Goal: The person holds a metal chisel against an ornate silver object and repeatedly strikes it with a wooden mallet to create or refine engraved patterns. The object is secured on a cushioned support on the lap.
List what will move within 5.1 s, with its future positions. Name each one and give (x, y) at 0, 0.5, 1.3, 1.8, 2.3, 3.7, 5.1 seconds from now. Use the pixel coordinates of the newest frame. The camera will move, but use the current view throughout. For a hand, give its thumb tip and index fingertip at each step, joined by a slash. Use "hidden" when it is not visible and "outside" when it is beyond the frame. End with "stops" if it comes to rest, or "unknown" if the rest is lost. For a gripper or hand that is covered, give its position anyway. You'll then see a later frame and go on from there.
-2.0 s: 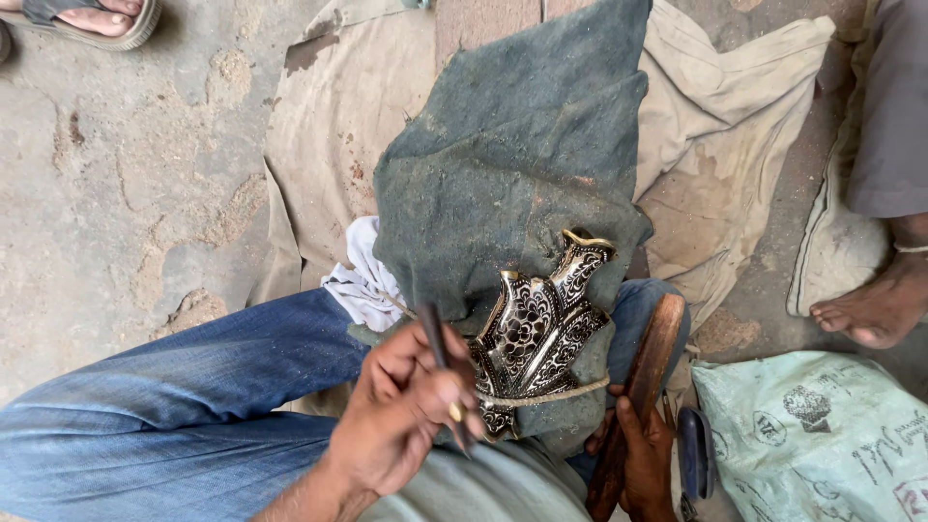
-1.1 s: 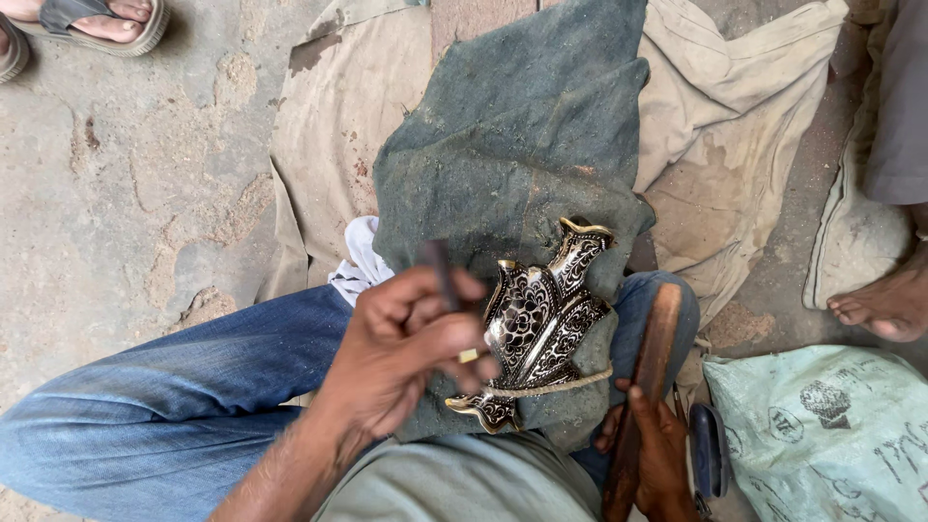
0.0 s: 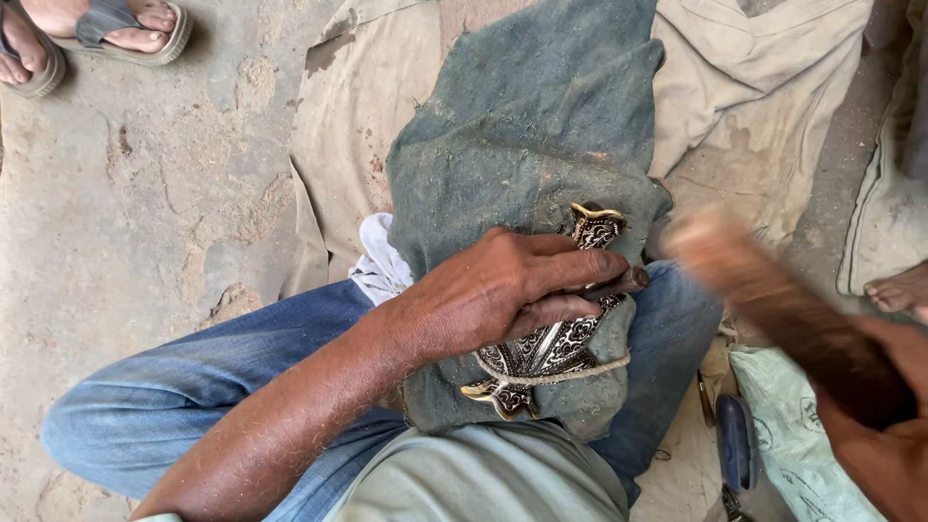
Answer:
dark metal chisel: (612, 287) (612, 287) (617, 291) (615, 305) (422, 277) (568, 282) (580, 291)
wooden mallet stick: (790, 312) (827, 315) (897, 325) (777, 353) (754, 491) (883, 402) (782, 302)
left hand: (598, 319)/(624, 264) (599, 320)/(628, 266) (601, 317)/(642, 268) (590, 338)/(630, 298) (439, 291)/(430, 259) (567, 322)/(571, 269) (569, 325)/(580, 276)
right hand: (816, 383)/(838, 354) (812, 380)/(844, 337) (808, 380)/(841, 347) (804, 397)/(834, 368) (691, 457)/(716, 445) (876, 373)/(912, 351) (818, 369)/(820, 306)

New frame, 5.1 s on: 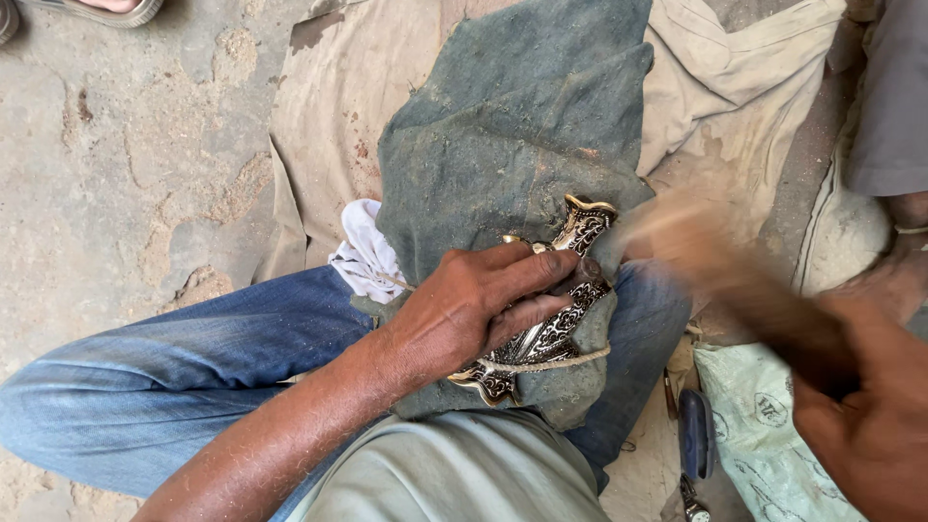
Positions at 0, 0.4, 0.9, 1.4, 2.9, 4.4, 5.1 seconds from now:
dark metal chisel: (576, 277) (577, 278) (579, 280) (527, 237) (496, 244) (501, 238) (502, 236)
wooden mallet stick: (754, 297) (829, 270) (732, 297) (750, 292) (625, 193) (631, 191) (684, 103)
left hand: (563, 310)/(576, 263) (564, 311)/(581, 263) (562, 311)/(583, 262) (541, 279)/(549, 227) (514, 267)/(494, 234) (516, 259)/(499, 229) (516, 261)/(502, 224)
right hand: (783, 359)/(788, 301) (777, 365)/(783, 316) (772, 360)/(779, 313) (774, 371)/(777, 330) (790, 258)/(760, 170) (769, 264)/(747, 188) (782, 209)/(784, 170)

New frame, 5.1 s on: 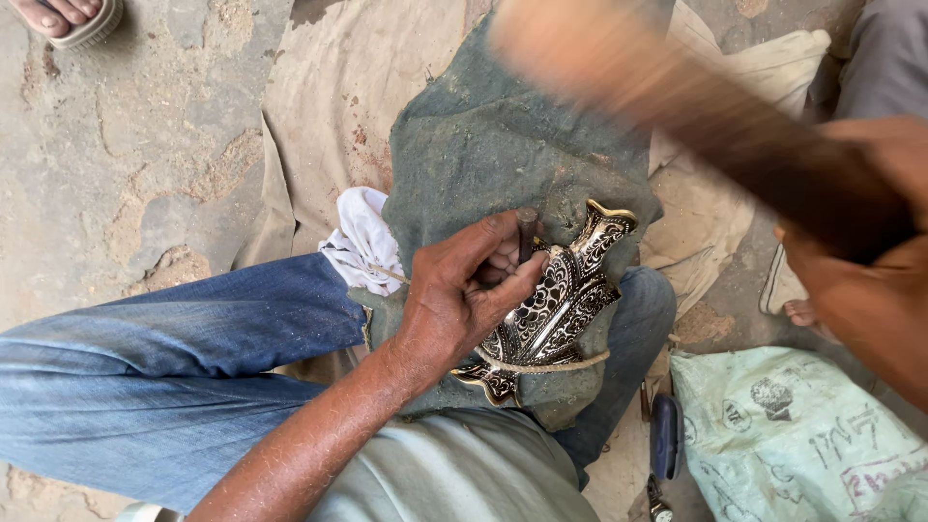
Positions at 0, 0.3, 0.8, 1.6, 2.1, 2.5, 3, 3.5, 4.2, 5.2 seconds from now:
dark metal chisel: (526, 239) (517, 247) (582, 265) (593, 284) (593, 284) (591, 286) (592, 289) (592, 296) (595, 298) (599, 311)
wooden mallet stick: (703, 123) (730, 179) (795, 311) (725, 360) (787, 366) (790, 381) (787, 396) (731, 402) (864, 497) (785, 463)
left hand: (539, 265)/(528, 228) (535, 266)/(523, 220) (576, 303)/(596, 251) (576, 312)/(615, 259) (573, 317)/(616, 265) (569, 316)/(613, 272) (565, 315)/(617, 274) (560, 319)/(620, 286) (565, 320)/(624, 293) (566, 330)/(622, 304)
right hand: (787, 232)/(792, 196) (785, 260)/(807, 213) (693, 398)/(724, 362) (723, 427)/(757, 387) (705, 434)/(739, 408) (703, 438)/(738, 422) (699, 441)/(730, 429) (716, 444)/(745, 441) (724, 454)/(748, 461) (692, 451)/(719, 430)

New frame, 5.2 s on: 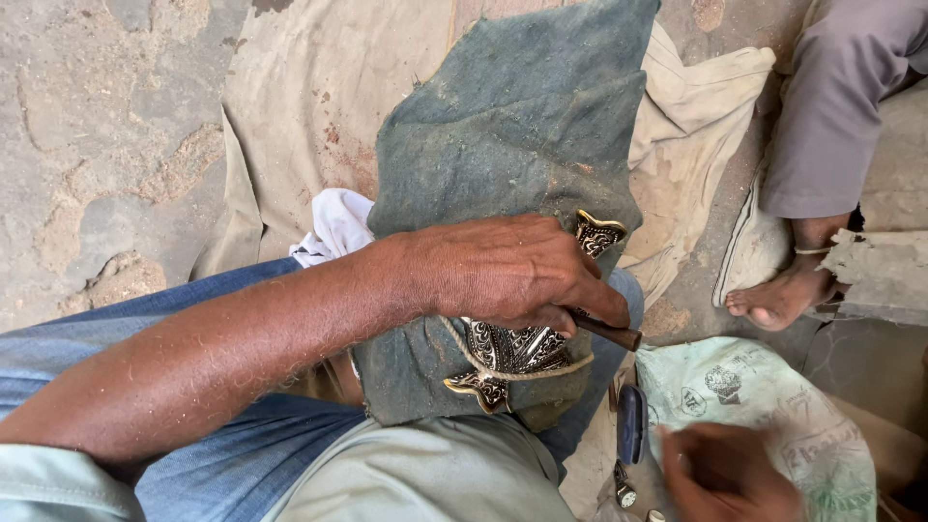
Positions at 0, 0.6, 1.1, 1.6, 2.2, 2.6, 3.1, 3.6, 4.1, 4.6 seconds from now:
dark metal chisel: (603, 329) (530, 226) (560, 239) (569, 247) (570, 253) (571, 255) (574, 262) (580, 264) (586, 270) (603, 276)
wooden mallet stick: (747, 452) (653, 377) (797, 273) (758, 243) (712, 280) (710, 290) (731, 278) (843, 279) (724, 301) (753, 305)
left hand: (573, 348)/(624, 323) (537, 265)/(540, 214) (557, 278)/(569, 228) (566, 285)/(577, 227) (562, 286)/(582, 228) (562, 289)/(584, 228) (564, 295)/(588, 240) (563, 298)/(593, 245) (568, 298)/(601, 249) (582, 307)/(623, 259)
right hand: (667, 445)/(690, 425) (623, 404)/(639, 381) (774, 355)/(783, 325) (794, 332)/(806, 265) (763, 343)/(780, 300) (752, 340)/(772, 303) (757, 355)/(784, 315) (748, 344)/(777, 323) (761, 356)/(778, 327) (746, 362)/(771, 336)

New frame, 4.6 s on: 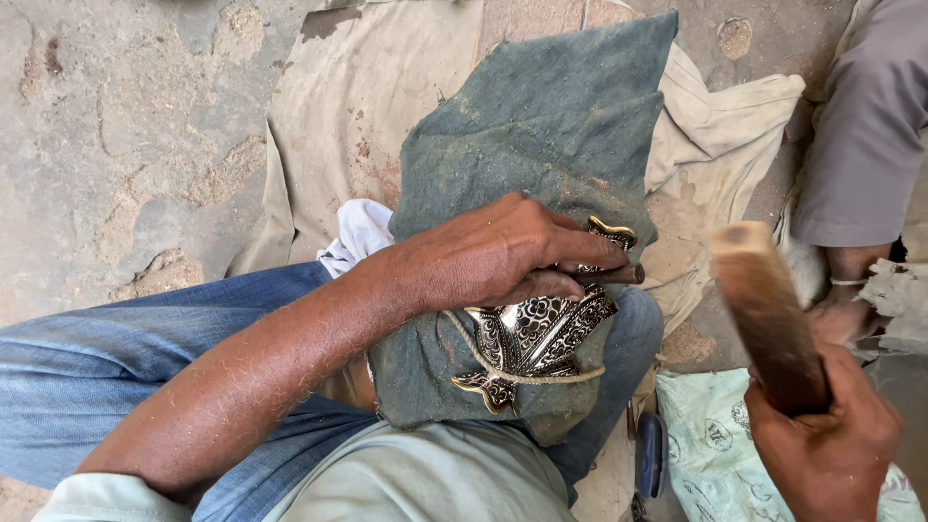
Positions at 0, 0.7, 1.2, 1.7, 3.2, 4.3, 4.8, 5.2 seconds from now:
dark metal chisel: (606, 276) (618, 263) (615, 288) (601, 261) (625, 456) (580, 246) (611, 254) (608, 253)
wooden mallet stick: (768, 319) (806, 303) (836, 367) (775, 381) (586, 473) (577, 426) (867, 333) (728, 255)
left hand: (585, 305)/(627, 260) (599, 296)/(642, 247) (589, 311)/(643, 279) (592, 293)/(622, 246) (593, 460)/(632, 452) (586, 284)/(573, 255) (608, 282)/(605, 246) (607, 281)/(608, 236)
right hand: (761, 378)/(788, 351) (731, 373)/(754, 333) (732, 389)/(768, 368) (663, 399)/(698, 378) (748, 295)/(794, 258) (559, 429)/(595, 362) (765, 380)/(812, 335) (805, 329)/(784, 242)

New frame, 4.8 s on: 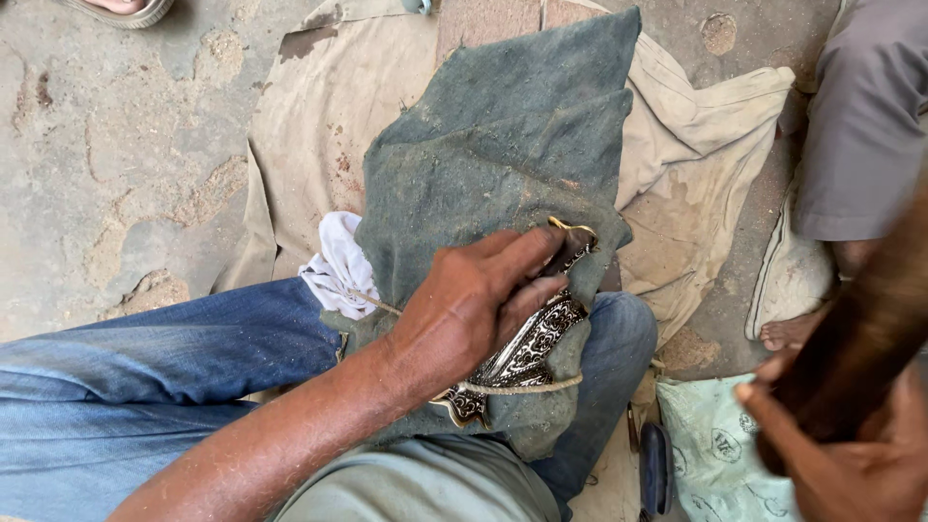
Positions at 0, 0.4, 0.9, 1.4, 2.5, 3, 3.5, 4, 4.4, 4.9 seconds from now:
dark metal chisel: (561, 255) (559, 254) (559, 267) (565, 266) (523, 277) (530, 277) (528, 276) (530, 278) (532, 283) (526, 278)
wooden mallet stick: (863, 334) (696, 252) (841, 224) (857, 335) (715, 222) (664, 224) (645, 205) (615, 230) (669, 178) (633, 180)
left hand: (560, 286)/(553, 247) (561, 285)/(558, 236) (560, 305)/(562, 254) (562, 304)/(570, 248) (536, 314)/(524, 264) (536, 311)/(530, 265) (534, 308)/(529, 267) (534, 309)/(532, 266) (537, 308)/(535, 267) (534, 309)/(527, 269)
right hand: (754, 389)/(802, 338) (785, 331)/(754, 234) (762, 321)/(788, 298) (783, 316)/(823, 301) (780, 308)/(787, 274) (761, 337)/(754, 278) (729, 320)/(737, 254) (724, 329)/(730, 260) (713, 317)/(740, 262) (707, 316)/(728, 268)

